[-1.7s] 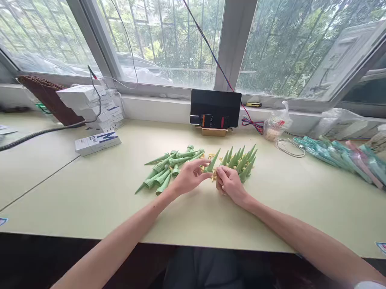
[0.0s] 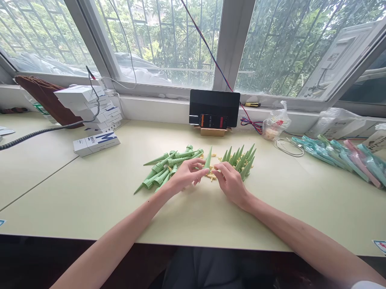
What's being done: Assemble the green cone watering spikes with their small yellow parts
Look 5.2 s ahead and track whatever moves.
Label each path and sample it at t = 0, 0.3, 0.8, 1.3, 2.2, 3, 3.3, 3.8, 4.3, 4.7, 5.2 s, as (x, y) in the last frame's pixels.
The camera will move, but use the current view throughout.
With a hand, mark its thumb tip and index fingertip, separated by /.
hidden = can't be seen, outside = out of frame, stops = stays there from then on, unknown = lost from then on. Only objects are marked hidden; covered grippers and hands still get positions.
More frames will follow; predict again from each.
green cone watering spike: (208, 160) (209, 161) (210, 161) (211, 163) (212, 169) (211, 162) stops
right hand: (215, 172)/(212, 171) (216, 172)/(213, 173) (216, 171)/(215, 175) (217, 170)/(220, 180) (216, 167)/(222, 179) (215, 168)/(215, 172) (213, 171)/(212, 172) (214, 172)/(215, 179) (213, 171)/(217, 180) (213, 171)/(218, 181) (213, 170)/(214, 174)

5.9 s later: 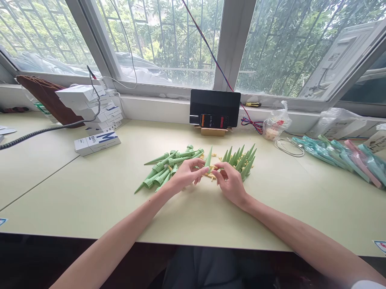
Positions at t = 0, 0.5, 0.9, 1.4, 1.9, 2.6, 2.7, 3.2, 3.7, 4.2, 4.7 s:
green cone watering spike: (208, 160) (210, 160) (212, 162) (213, 168) (213, 167) (212, 164) (212, 164) (211, 163) (210, 164) (209, 169) (210, 164)
left hand: (211, 168)/(209, 168) (212, 170)/(210, 168) (213, 173)/(211, 168) (212, 177)/(212, 171) (212, 175)/(212, 170) (211, 172)/(211, 165) (212, 173)/(210, 165) (212, 174)/(211, 167) (213, 172)/(211, 174) (210, 171)/(209, 177) (213, 173)/(211, 171)
right hand: (215, 171)/(214, 169) (216, 172)/(216, 172) (217, 171)/(219, 178) (217, 168)/(223, 180) (217, 166)/(222, 179) (215, 168)/(216, 178) stops

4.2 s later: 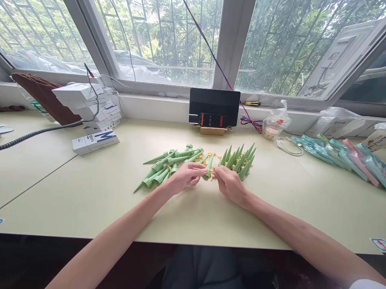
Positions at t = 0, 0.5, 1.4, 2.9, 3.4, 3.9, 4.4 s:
left hand: (209, 170)/(209, 176) (212, 172)/(211, 170) (211, 173)/(211, 166) (213, 172)/(212, 172) (213, 174)/(211, 167) (214, 173)/(215, 173) (214, 175)/(218, 173)

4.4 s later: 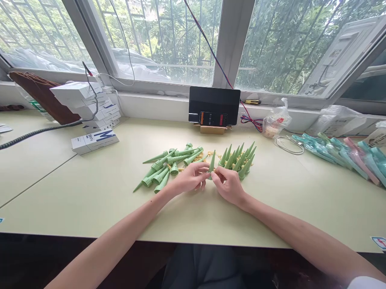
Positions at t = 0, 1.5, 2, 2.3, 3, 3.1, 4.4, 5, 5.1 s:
green cone watering spike: (212, 164) (213, 164) (213, 164) (213, 164) (214, 165) (214, 164) (212, 163) (207, 158) (204, 156)
left hand: (214, 174)/(218, 172) (216, 175)/(218, 171) (216, 174)/(218, 172) (216, 174)/(218, 171) (216, 174)/(219, 171) (216, 174)/(219, 171) (214, 174)/(215, 174) (212, 167)/(210, 167) (209, 163)/(208, 165)

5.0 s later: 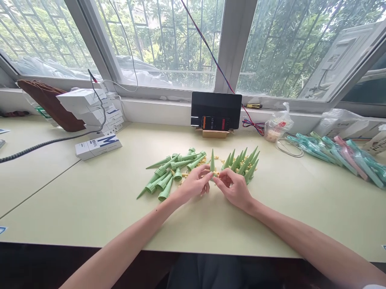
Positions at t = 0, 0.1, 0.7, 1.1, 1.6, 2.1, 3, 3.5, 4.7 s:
green cone watering spike: (212, 164) (208, 161) (204, 157) (206, 172) (211, 176) (214, 183) stops
left hand: (216, 172)/(214, 171) (214, 168)/(213, 170) (209, 170)/(206, 165) (208, 179)/(209, 173) (215, 184)/(210, 176) (202, 170)/(210, 169) (211, 171)/(212, 173) (210, 173)/(211, 178) (210, 173)/(209, 181)
right hand: (215, 179)/(221, 182) (217, 179)/(221, 183) (219, 181)/(214, 179) (221, 180)/(214, 173) (224, 179)/(214, 173) (222, 179)/(213, 175) (220, 175)/(214, 173) (221, 176)/(215, 176) (222, 173)/(218, 175)

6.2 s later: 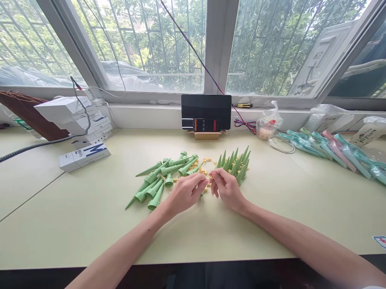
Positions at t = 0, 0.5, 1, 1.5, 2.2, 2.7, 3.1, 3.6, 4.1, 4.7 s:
green cone watering spike: (201, 193) (201, 193) (201, 193) (201, 193) (199, 184) (199, 185) (199, 186) (198, 185) (196, 177) (198, 170)
left hand: (204, 182)/(204, 187) (204, 180)/(205, 184) (200, 176)/(200, 183) (201, 175)/(200, 181) (208, 187)/(204, 182) (208, 188)/(203, 185) (206, 188)/(206, 185) (204, 185)/(206, 184) (201, 177)/(205, 171) (198, 168)/(196, 165)

